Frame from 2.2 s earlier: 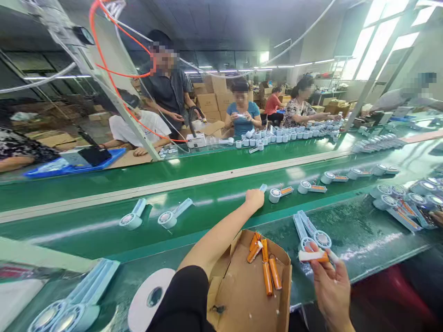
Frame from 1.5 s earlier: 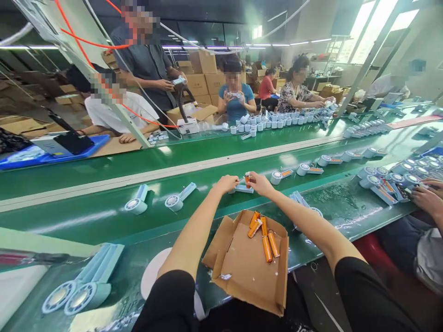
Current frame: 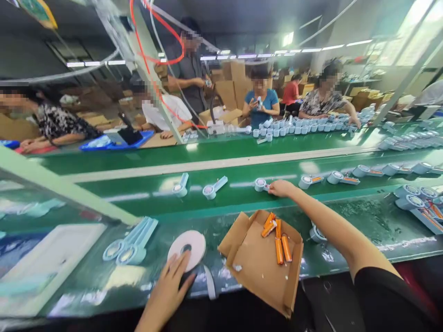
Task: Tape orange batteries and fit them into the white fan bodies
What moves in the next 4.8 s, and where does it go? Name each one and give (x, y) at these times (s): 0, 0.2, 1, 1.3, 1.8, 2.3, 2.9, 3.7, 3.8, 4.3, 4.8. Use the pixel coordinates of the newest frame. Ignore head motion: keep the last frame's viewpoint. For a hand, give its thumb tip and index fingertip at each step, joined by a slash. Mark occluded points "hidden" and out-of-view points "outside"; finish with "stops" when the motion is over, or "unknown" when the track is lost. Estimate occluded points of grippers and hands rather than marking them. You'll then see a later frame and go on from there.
white tape roll: (187, 250) (188, 247) (215, 252) (228, 251) (235, 255) (235, 246) (217, 262) (183, 244) stops
orange battery: (270, 188) (271, 188) (282, 187) stops
orange battery: (279, 251) (279, 251) (276, 241) (268, 240) (256, 235) (259, 238) (322, 201) (325, 234) (308, 208) (259, 186) hidden
pale blue-white fan body: (264, 185) (263, 184) (275, 185) stops
pale blue-white fan body: (214, 188) (214, 188) (214, 188) (214, 188) (214, 188) (214, 188) (214, 188) (247, 187) (251, 190) (250, 187) (241, 194)
left hand: (186, 273)/(191, 256) (191, 263)/(191, 250) (226, 274)/(223, 256) (226, 271)/(231, 261) (227, 272)/(240, 261) (224, 266)/(239, 257) (223, 283)/(225, 271) (247, 189)/(243, 185) (250, 192)/(247, 189) (253, 190)/(250, 186) (243, 196)/(244, 190)
right hand: (271, 192)/(272, 194) (266, 196)/(266, 194) (277, 251)/(276, 244) (270, 247)/(268, 236) (263, 250)/(260, 245) (259, 255)/(256, 232) (317, 206)/(332, 194) (323, 236)/(338, 225) (303, 212)/(317, 202) (256, 188)/(256, 188) unknown

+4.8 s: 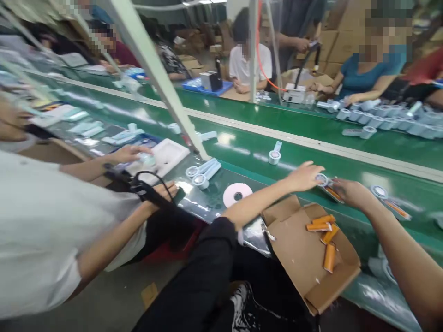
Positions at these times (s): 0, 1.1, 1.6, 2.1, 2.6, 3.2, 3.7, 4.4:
white tape roll: (237, 196) (267, 221) (283, 229) (295, 237) (296, 248) (294, 265) (276, 236) (234, 201)
orange battery: (330, 257) (330, 255) (331, 248) (344, 249) (354, 248) (368, 248) (325, 245) (357, 254)
pale blue-white fan body: (327, 184) (378, 203) stops
left hand: (309, 183)/(311, 177) (270, 245)/(267, 236) (267, 239)/(292, 238) (307, 268)/(311, 246) (295, 273)/(295, 250) (289, 275)/(296, 267) (279, 255)/(290, 247) (249, 203)/(246, 191)

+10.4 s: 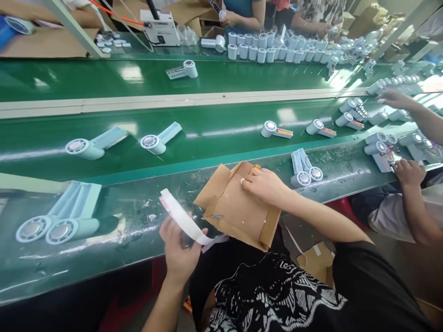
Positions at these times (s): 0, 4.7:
white tape roll: (183, 218) (145, 209)
orange battery: (253, 172) (247, 124)
pale blue-white fan body: (159, 138) (230, 132)
left hand: (204, 228)/(193, 218) (235, 141)/(232, 140)
right hand: (250, 189)/(248, 190) (246, 131)/(247, 123)

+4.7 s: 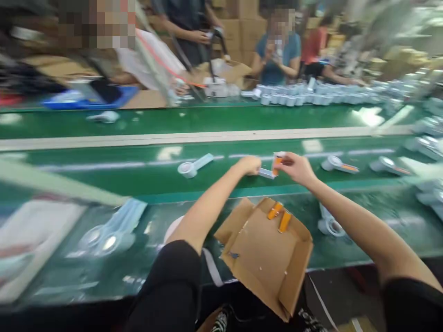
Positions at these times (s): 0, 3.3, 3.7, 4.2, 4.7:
white tape roll: (174, 231) hidden (235, 246) (247, 256) (185, 235)
orange battery: (278, 164) (303, 179) stops
orange battery: (284, 221) (283, 234) (267, 239) (297, 244) (337, 231)
pale blue-white fan body: (262, 172) (294, 176) stops
right hand: (275, 168)/(277, 161) (283, 242)/(281, 224) (269, 252)/(261, 239) (284, 245)/(288, 223) (333, 233)/(350, 220)

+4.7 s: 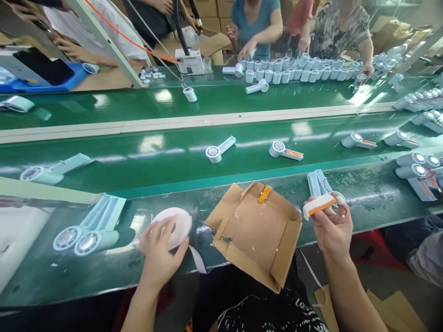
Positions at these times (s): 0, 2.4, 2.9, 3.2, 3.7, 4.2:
white tape roll: (171, 227) (171, 224) (191, 234) (165, 237) (215, 231) (257, 208)
orange battery: (320, 206) (263, 157) stops
left hand: (184, 226)/(182, 209) (190, 231)/(185, 212) (187, 249)/(190, 245) (187, 254)/(178, 241) (212, 253)/(217, 241) (258, 229)/(255, 214)

